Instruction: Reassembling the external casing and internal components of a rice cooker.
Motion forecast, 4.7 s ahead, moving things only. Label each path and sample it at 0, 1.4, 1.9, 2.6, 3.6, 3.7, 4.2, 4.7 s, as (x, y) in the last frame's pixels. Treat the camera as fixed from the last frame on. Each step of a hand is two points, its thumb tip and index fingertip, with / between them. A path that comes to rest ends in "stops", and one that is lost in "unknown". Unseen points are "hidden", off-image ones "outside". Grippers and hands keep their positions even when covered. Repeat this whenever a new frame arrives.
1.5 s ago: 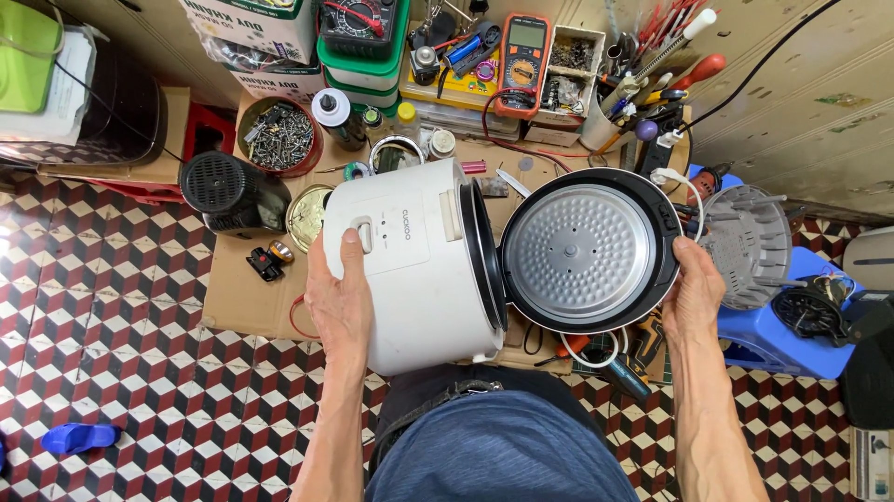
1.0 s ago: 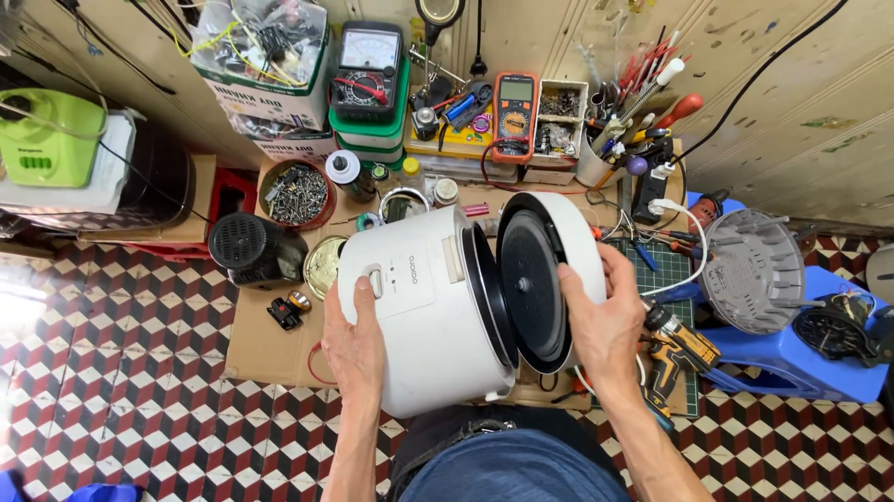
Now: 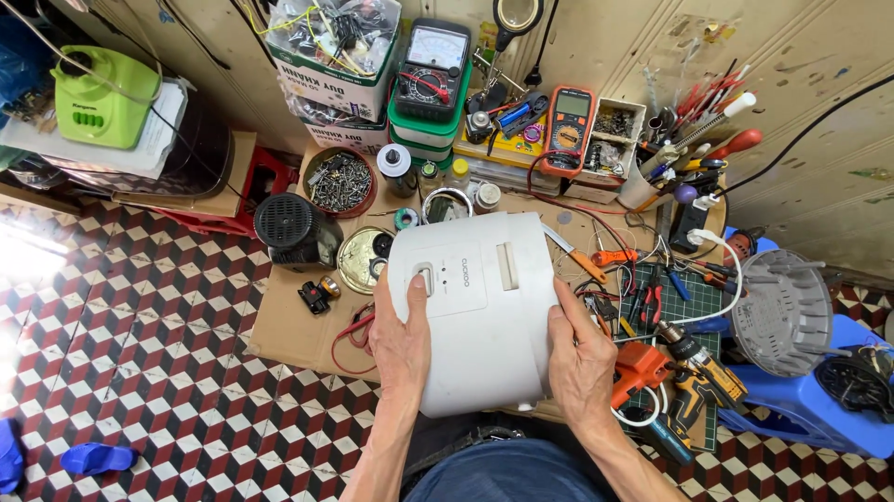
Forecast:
white rice cooker: (472, 314) (405, 336) (437, 338) (509, 318) (509, 333) (512, 337) (512, 347) (508, 299)
left hand: (416, 280)/(393, 262) (325, 334)/(335, 327) (343, 322)/(359, 311) (407, 288)/(427, 289) (409, 289)/(430, 292) (409, 285)/(435, 287) (378, 209)/(408, 230) (384, 222)/(419, 212)
right hand: (556, 312)/(562, 283) (516, 307)/(485, 313) (562, 307)/(531, 310) (625, 297)/(597, 295) (622, 340)/(600, 340) (628, 345)/(610, 337) (631, 309)/(602, 308) (611, 302)/(590, 291)

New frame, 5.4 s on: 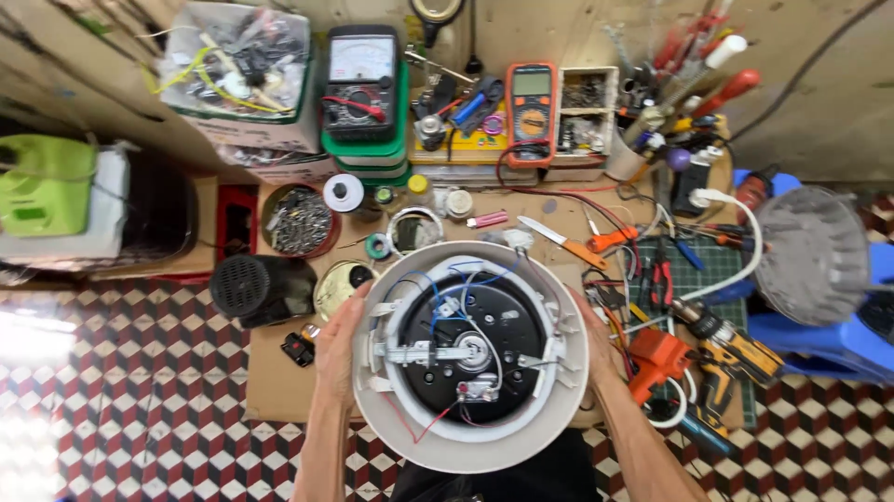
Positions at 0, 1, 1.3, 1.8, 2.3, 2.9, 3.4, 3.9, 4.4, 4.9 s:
white rice cooker: (469, 356) (443, 363) (457, 369) (474, 383) (461, 367) (504, 330) (461, 307) (473, 321) (497, 347) (482, 391)
gray round plastic base cover: (812, 257) (812, 257) (812, 257) (812, 257) (812, 257) (812, 257) (841, 268) (854, 261) outside (671, 282)
small white wired power socket: (517, 238) (517, 238) (517, 238) (517, 238) (495, 252) (574, 256) (559, 259) (544, 262) (528, 265) (538, 397)
left hand: (358, 304)/(370, 287) (347, 309)/(348, 292) (455, 302)/(461, 311) (447, 299)/(441, 274) (350, 367)/(367, 361) (550, 276)/(530, 244) (418, 249)/(405, 233) unknown
right hand: (567, 312)/(564, 289) (585, 422)/(575, 411) (627, 400)/(602, 421) (664, 343)/(645, 342) (505, 240)/(495, 239) (816, 327)/(793, 320) (789, 323)/(767, 329) (786, 316)/(780, 309) (833, 350)/(829, 334) (821, 340)/(838, 294)

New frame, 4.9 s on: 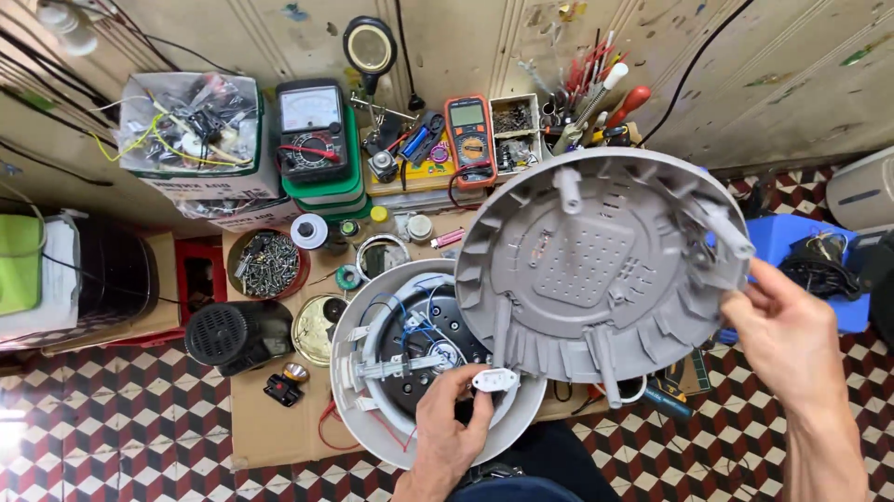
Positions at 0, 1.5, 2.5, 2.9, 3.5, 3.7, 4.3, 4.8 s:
gray round plastic base cover: (601, 265) (536, 257) (423, 249) (404, 258) (398, 249) (466, 251) (641, 260) (632, 247)
small white wired power socket: (494, 379) hidden hidden hidden hidden hidden (454, 266) (454, 266)
left hand: (486, 388)/(479, 368) (419, 265)/(464, 257) (355, 380)/(386, 307) (343, 392)/(366, 314) (452, 391)/(449, 348) (533, 403)/(524, 366) (618, 433)/(645, 374) (633, 397)/(657, 345)
right hand: (727, 297)/(734, 256) (678, 275)/(693, 245) (567, 334)/(563, 266) (533, 331)/(532, 268) (574, 282)/(565, 252) (575, 286)/(576, 252) (678, 325)/(644, 304) (709, 277)/(720, 229)

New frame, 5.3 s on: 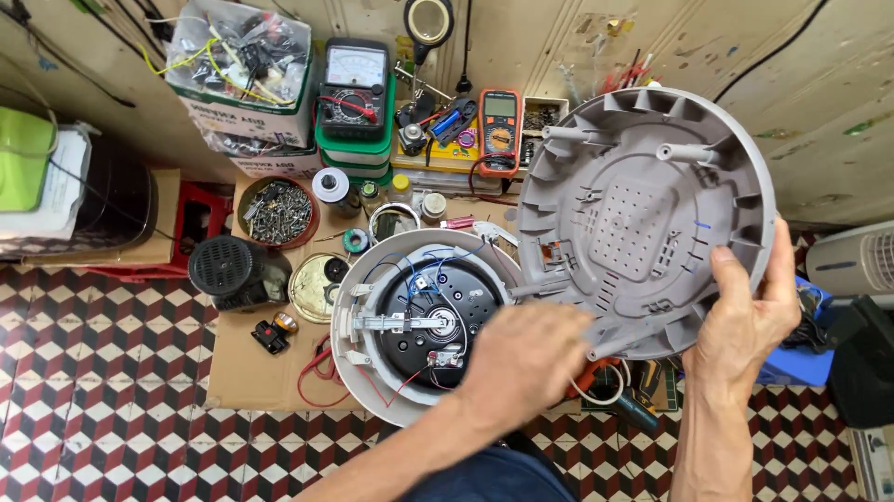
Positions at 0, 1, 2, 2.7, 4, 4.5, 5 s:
gray round plastic base cover: (645, 223) (674, 230) (644, 222) (640, 214) (650, 219) (634, 217) (576, 221)
small white wired power socket: (486, 230) (540, 246) (510, 244) (519, 243) (501, 243) (514, 242) (530, 242)
left hand: (578, 347)/(582, 309) (544, 265)/(538, 264) (515, 258)/(508, 250) (521, 261)/(515, 244) (506, 258)/(505, 249) (517, 261)/(503, 226) (527, 258)/(521, 234)
right hand: (716, 253)/(756, 205) (744, 277)/(800, 227) (728, 264)/(748, 212) (721, 257)/(749, 199) (732, 266)/(766, 208) (707, 268)/(760, 209) (632, 265)/(673, 204)

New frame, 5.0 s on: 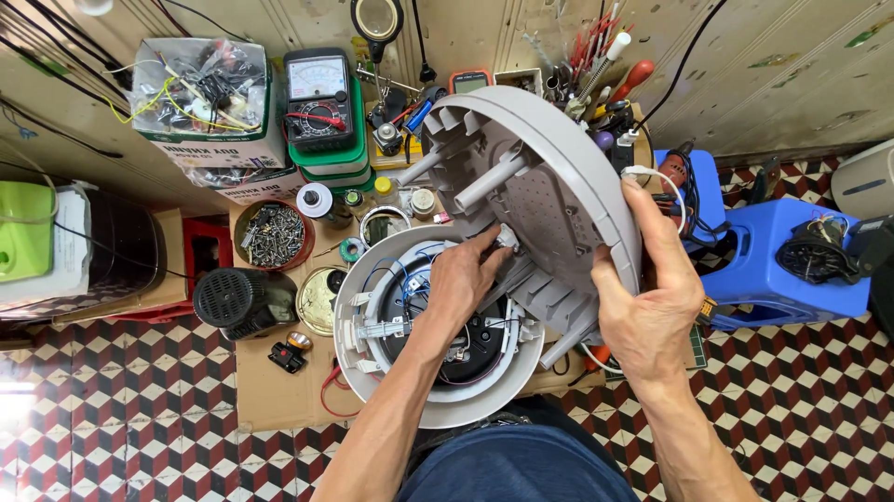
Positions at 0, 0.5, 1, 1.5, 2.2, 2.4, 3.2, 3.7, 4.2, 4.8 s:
gray round plastic base cover: (538, 216) (527, 219) (526, 217) (506, 225) (514, 217) (508, 219) (522, 216) (534, 205) (549, 180) (539, 177)
small white wired power socket: (506, 237) (495, 236) (487, 248) (487, 253) (490, 254) (491, 255) (499, 248) (501, 251) (499, 253) (500, 259)
left hand: (506, 253)/(497, 229) (495, 252)/(481, 229) (487, 257)/(475, 248) (492, 256)/(476, 247) (493, 269)/(483, 250) (491, 267)/(483, 247) (501, 263)/(490, 238) (500, 269)/(492, 242) (485, 249)/(489, 250) (490, 265)/(493, 243)
right hand: (602, 251)/(630, 185) (589, 250)/(614, 186) (588, 243)/(614, 179) (549, 256)/(576, 182) (558, 252)/(586, 179) (553, 256)/(579, 186) (564, 245)/(601, 170) (587, 226)/(623, 151) (618, 167)/(625, 103) (613, 150)/(607, 90)

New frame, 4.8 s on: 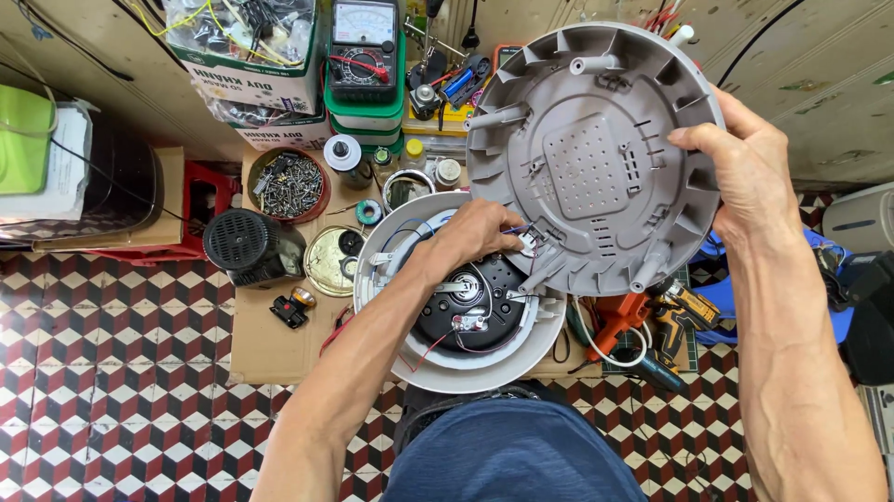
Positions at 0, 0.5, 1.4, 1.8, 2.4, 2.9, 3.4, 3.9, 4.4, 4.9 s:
gray round plastic base cover: (594, 160) (593, 158) (589, 159) (587, 162) (583, 161) (586, 158) (583, 158) (586, 161) (584, 168) (577, 182)
left hand: (518, 247)/(522, 226) (519, 247)/(515, 229) (514, 252)/(517, 221) (517, 256)/(515, 232) (520, 243)/(513, 225) (524, 244)/(511, 230) (526, 246)/(512, 229) (520, 246)/(517, 231) (516, 240)/(517, 228) (381, 260)/(372, 239)
right hand: (679, 142)/(682, 80) (679, 139)/(680, 84) (669, 145)/(670, 88) (662, 152)/(650, 113) (656, 151)/(642, 113) (656, 148)/(639, 107) (650, 146)/(634, 102) (658, 143)/(639, 109) (661, 155)/(648, 127) (655, 184)/(675, 133)

